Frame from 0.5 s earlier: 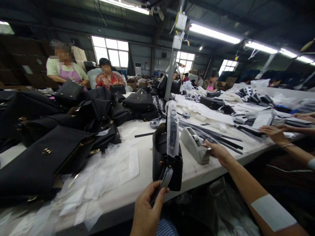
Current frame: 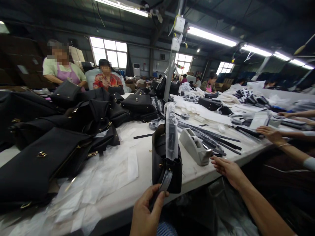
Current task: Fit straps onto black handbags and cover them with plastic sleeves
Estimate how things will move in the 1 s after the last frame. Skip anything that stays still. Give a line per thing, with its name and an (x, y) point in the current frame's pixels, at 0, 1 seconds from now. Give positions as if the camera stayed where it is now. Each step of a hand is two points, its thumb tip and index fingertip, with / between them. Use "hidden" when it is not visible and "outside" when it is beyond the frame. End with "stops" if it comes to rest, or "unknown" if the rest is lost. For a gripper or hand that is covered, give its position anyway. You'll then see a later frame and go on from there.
right hand: (211, 156)/(212, 158) (169, 184)/(172, 199)

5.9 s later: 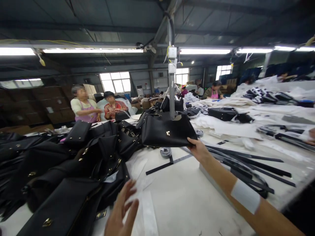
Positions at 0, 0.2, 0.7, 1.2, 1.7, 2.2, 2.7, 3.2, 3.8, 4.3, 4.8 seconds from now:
black handbag with gold clasp: (167, 131) (173, 163) (171, 213) (164, 206) (163, 203) (163, 205) (174, 209) (171, 209) stops
black strap in plastic sleeve: hidden hidden hidden hidden hidden hidden (223, 145) (213, 168) outside outside outside
left hand: (135, 188)/(129, 173) (141, 175)/(134, 162) (142, 213)/(141, 193) (205, 233)/(203, 213) (206, 225)/(200, 207) (202, 233)/(204, 215) (195, 209)/(198, 193) (203, 159)/(195, 160) unknown
right hand: (187, 136)/(186, 133) (202, 167)/(201, 159) (209, 226)/(208, 195) (212, 232)/(206, 204) (228, 219)/(218, 207) (226, 169)/(226, 167) (218, 142)/(220, 145) (232, 181)/(222, 176) outside (178, 235)/(177, 221) (191, 235)/(186, 228)

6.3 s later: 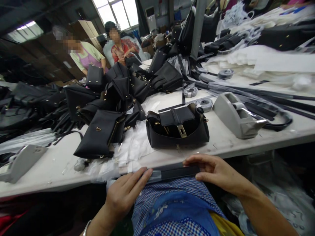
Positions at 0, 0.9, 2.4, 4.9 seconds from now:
black handbag with gold clasp: (177, 128) (177, 128) (175, 143) (176, 148)
black strap in plastic sleeve: (157, 174) (181, 180) (154, 145) (140, 173)
left hand: (140, 182)/(150, 172) (185, 196)/(191, 184) (199, 127)/(187, 132) (203, 152)/(199, 143)
right hand: (194, 177)/(186, 161) (199, 149)/(197, 149) (195, 132)/(195, 126) unknown

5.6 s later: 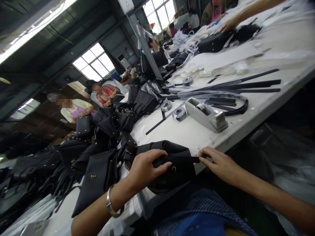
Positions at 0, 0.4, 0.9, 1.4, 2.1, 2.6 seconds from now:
black strap in plastic sleeve: (142, 197) (166, 162) (168, 161) (169, 161) (162, 163) (159, 165)
right hand: (200, 156)/(198, 157) (176, 161)/(175, 158) (181, 160)/(180, 160) (181, 156)/(180, 159) (173, 162)/(174, 160) (173, 164)/(175, 162)

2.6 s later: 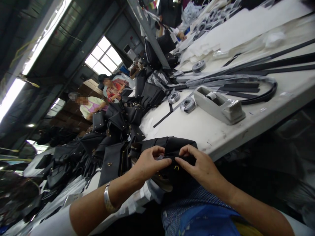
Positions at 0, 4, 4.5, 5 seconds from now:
black handbag with gold clasp: (168, 163) (153, 165) (159, 159) (158, 159)
black strap in plastic sleeve: (163, 158) (160, 152) stops
pale-handled hand tool: hidden (117, 155) (202, 151) (189, 152)
left hand: (173, 161)/(169, 154) (167, 157)/(166, 148) (168, 153)/(169, 144) (169, 154)/(169, 144)
right hand: (178, 158)/(180, 156) (110, 152)/(114, 148) (187, 154)/(190, 153) (177, 156)/(181, 157)

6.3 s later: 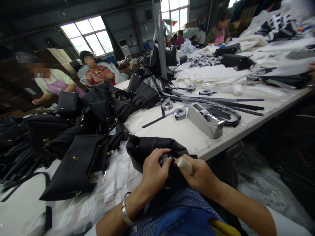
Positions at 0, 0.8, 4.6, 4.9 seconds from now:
black handbag with gold clasp: (157, 159) (164, 159) (152, 167) (152, 167)
black strap in plastic sleeve: (164, 159) (150, 168) (128, 148) (124, 157)
pale-handled hand tool: (184, 165) (205, 171) hidden hidden
left hand: (170, 157)/(172, 151) (167, 153)/(168, 142) (112, 188)/(120, 199) (116, 177)/(119, 164)
right hand: (179, 168)/(176, 168) (187, 174)/(185, 174) (178, 132)/(174, 124) (152, 129)/(136, 124)

